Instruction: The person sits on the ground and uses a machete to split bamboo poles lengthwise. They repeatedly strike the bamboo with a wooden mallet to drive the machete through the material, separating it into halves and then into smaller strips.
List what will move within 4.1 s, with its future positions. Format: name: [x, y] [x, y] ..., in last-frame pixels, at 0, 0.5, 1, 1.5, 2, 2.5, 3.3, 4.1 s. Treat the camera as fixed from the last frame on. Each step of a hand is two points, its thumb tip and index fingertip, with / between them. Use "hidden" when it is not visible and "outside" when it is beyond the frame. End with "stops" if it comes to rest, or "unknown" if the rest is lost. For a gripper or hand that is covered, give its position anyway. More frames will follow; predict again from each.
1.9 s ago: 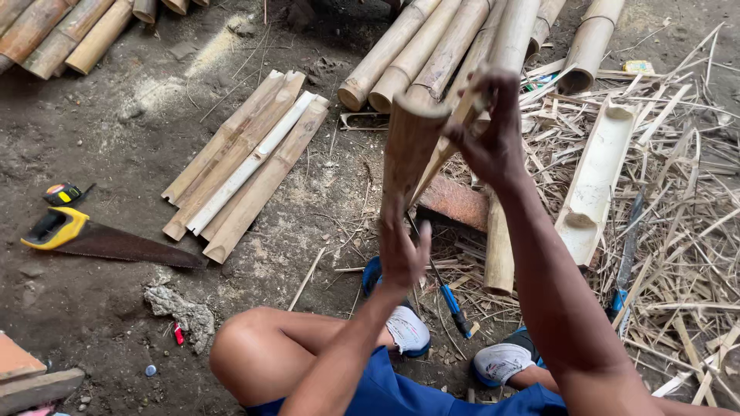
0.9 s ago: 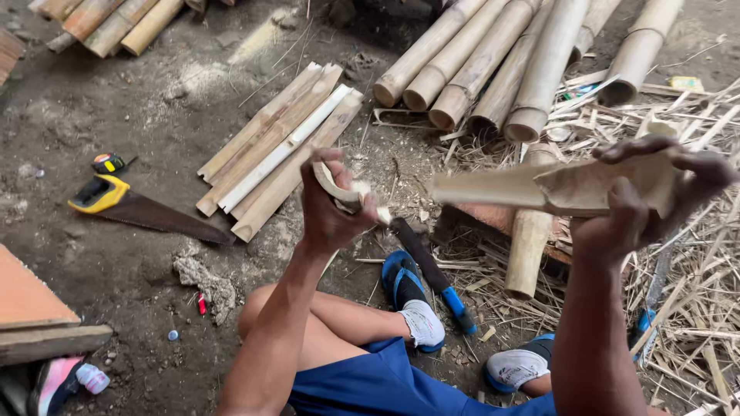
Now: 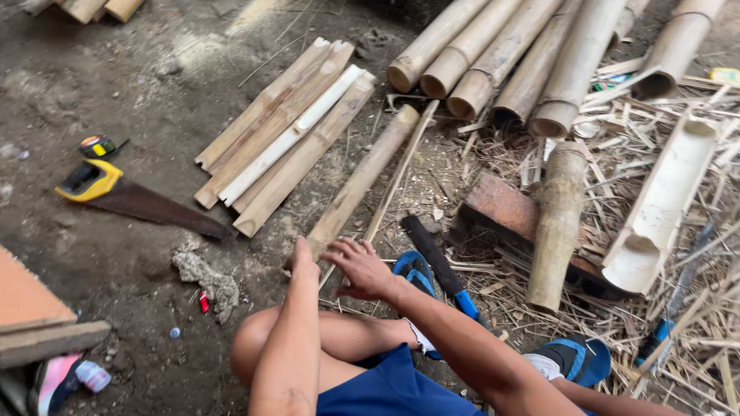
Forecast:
narrow bamboo strip with white inside: [356, 185] [397, 229] stops
narrow tan bamboo strip: [401, 171] [475, 278] stops
bamboo half with white inside: [661, 206] [661, 206] [711, 183] [512, 121] [518, 110] [516, 131] [518, 141] [527, 135]
machete with blue handle: [442, 268] [442, 268] [442, 268] [442, 268] [476, 274] [610, 351] hidden hidden
left hand: [300, 230]/[303, 243] [517, 240]/[515, 228] [673, 265]/[724, 218] [544, 137]/[500, 103] [552, 124]/[517, 70] [549, 117]/[525, 53] [568, 99]/[541, 51] [552, 244]/[566, 242]
right hand: [340, 287]/[329, 251] [631, 259]/[667, 256] [728, 261]/[705, 249] [462, 261]/[472, 251] [462, 307]/[470, 289] [497, 310]/[499, 291] [558, 321]/[603, 270] [559, 290]/[610, 239]

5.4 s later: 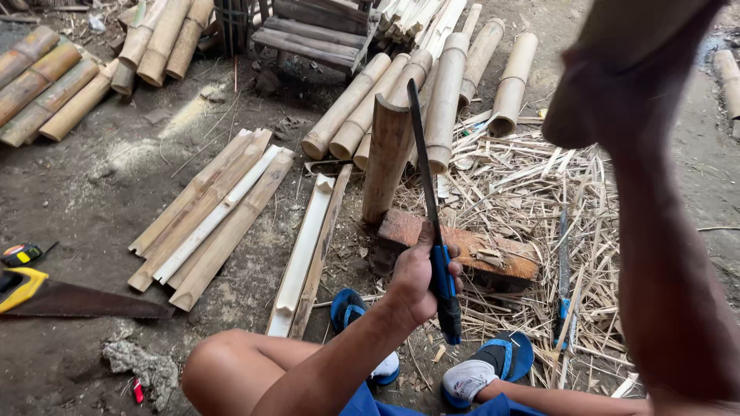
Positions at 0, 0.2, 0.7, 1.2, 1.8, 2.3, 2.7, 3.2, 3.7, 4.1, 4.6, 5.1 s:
bamboo half with white inside: [386, 159] [386, 159] [399, 140] [408, 141] [398, 152] [431, 113] [411, 138] [427, 124] [426, 135] [417, 135] [342, 178] [343, 160]
quarter-round bamboo strip: hidden hidden hidden hidden hidden [458, 112] [438, 136] [457, 130] [455, 149] [451, 139] [380, 161] [393, 157]
machete with blue handle: [431, 208] [432, 214] [380, 164] [382, 164] [381, 173] [381, 214] [369, 229] [374, 244] [371, 259] [388, 254] [388, 274] [388, 274]
thick wooden mallet club: [619, 52] [427, 78] [632, 74] [505, 85] [445, 108] [417, 152] [539, 104] [397, 191] [383, 227] [475, 271] [426, 241] [426, 241]
left hand: [422, 224]/[445, 247] [437, 233]/[453, 248] [371, 209]/[369, 201] [373, 201]/[366, 196] [379, 200]/[372, 196] [378, 219]/[365, 205] [371, 238]/[363, 231] [371, 267]/[362, 257] [368, 279]/[361, 269] [391, 282]/[380, 277] [373, 221]/[336, 200] [372, 159]/[333, 126]
right hand: [568, 94]/[638, 17] [503, 165]/[509, 98] [607, 70]/[669, 19] [521, 151]/[566, 92] [471, 190]/[499, 138] [435, 217]/[463, 177] [489, 175]/[550, 139] [415, 258]/[442, 222] [408, 283]/[426, 256] [452, 315]/[486, 301] [386, 173]/[402, 112] [361, 166]/[396, 133]

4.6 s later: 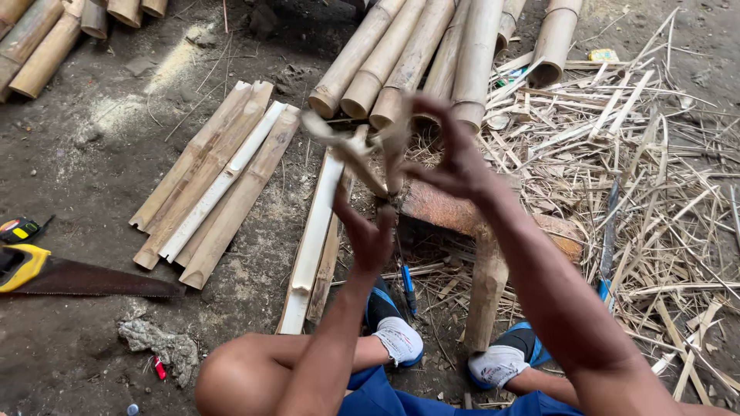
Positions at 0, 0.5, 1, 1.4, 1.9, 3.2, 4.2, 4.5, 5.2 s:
bamboo half with white inside: [347, 156] [356, 141] [261, 196] [358, 210] [265, 154] [318, 221] stops
quarter-round bamboo strip: [395, 144] [413, 141] [488, 165] [401, 195] [353, 158] hidden hidden hidden hidden
machete with blue handle: [405, 272] [405, 272] [405, 272] [405, 272] [405, 272] [394, 250] [578, 182] [603, 221] [502, 176]
thick wooden mallet club: [488, 283] [488, 283] [488, 283] [488, 283] [488, 283] [488, 283] [660, 245] [638, 293] [575, 300]
left hand: [383, 208]/[340, 180] [385, 139]/[337, 98] [233, 194]/[199, 170] [339, 258]/[354, 236] [216, 191]/[216, 172] [403, 250]/[398, 243] [591, 315]/[587, 292] [558, 329]/[558, 295] [474, 135]/[456, 129]
right hand: [403, 161]/[426, 80] [372, 151]/[418, 109] [532, 153]/[558, 120] [426, 221]/[397, 217] [364, 242]/[328, 244] [402, 298]/[412, 286] [570, 231]/[580, 233] [587, 249]/[594, 255] [497, 210]/[509, 208]

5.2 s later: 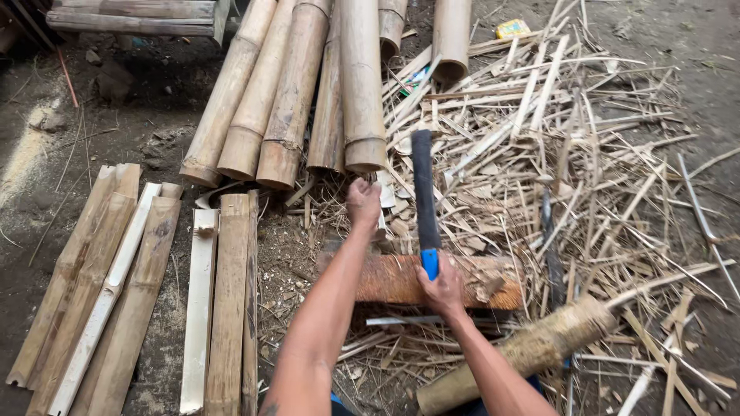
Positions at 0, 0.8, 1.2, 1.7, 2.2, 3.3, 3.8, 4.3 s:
machete with blue handle: [425, 208] [442, 205] [446, 206] [450, 291] [467, 307] [443, 252] [422, 245] [423, 267]
thick whole bamboo pole: [362, 75] [374, 78] [379, 96] [383, 205] [331, 168] [260, 193] [317, 177] [266, 181]
left hand: [378, 179]/[359, 173] [392, 167]/[357, 156] [394, 180]/[359, 160] [381, 282]/[390, 250] [366, 287]/[294, 209] [356, 303]/[241, 269] [384, 288]/[265, 253] [353, 302]/[242, 256]
right hand: [418, 266]/[432, 258] [431, 259]/[442, 254] [433, 265]/[444, 261] [444, 339]/[455, 330] [465, 346]/[469, 337] [461, 327]/[469, 316] [450, 315]/[458, 301] [442, 315]/[451, 306]

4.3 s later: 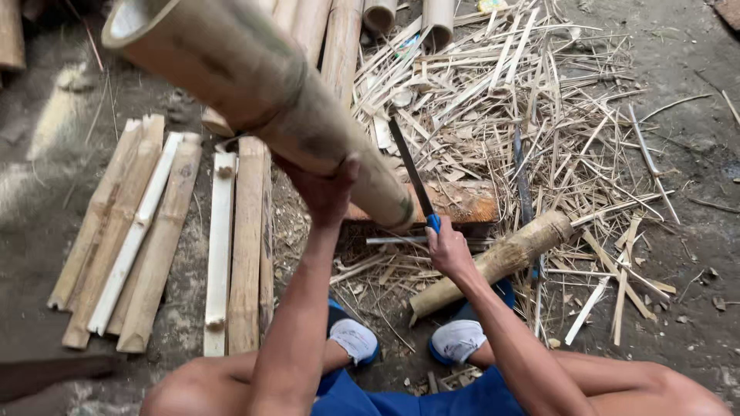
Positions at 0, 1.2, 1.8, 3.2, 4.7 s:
machete with blue handle: [414, 176] [411, 175] [424, 214] [409, 200] [418, 205]
thick whole bamboo pole: [283, 104] [294, 110] [271, 142] [259, 148] [254, 143]
left hand: [360, 167]/[272, 139] [372, 175]/[289, 141] [338, 193]/[257, 162] [326, 178]/[234, 173] [325, 182]/[234, 177]
right hand: [431, 229]/[439, 222] [427, 236]/[437, 228] [432, 257]/[441, 252] [415, 228]/[422, 216] [422, 236]/[431, 231]

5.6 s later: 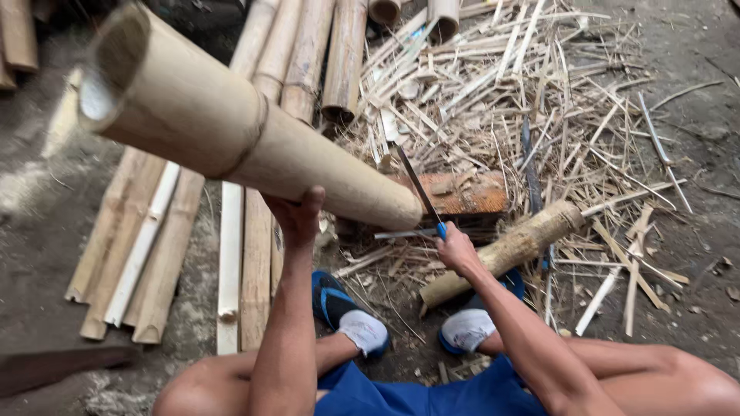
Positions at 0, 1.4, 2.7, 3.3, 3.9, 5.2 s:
machete with blue handle: [421, 194] [403, 190] [418, 199] [376, 199] [403, 181] [407, 179]
thick whole bamboo pole: [260, 141] [252, 135] [232, 153] [242, 144] [256, 133] [238, 153]
left hand: [318, 193]/[259, 160] [323, 172]/[240, 162] [305, 191]/[243, 176] [317, 174]/[232, 172] [326, 184]/[246, 167] [309, 183]/[227, 172]
right hand: [429, 231]/[436, 224] [418, 226]/[425, 217] [431, 245]/[440, 243] [404, 236]/[411, 221] [422, 234]/[430, 229] [418, 236]/[428, 220]

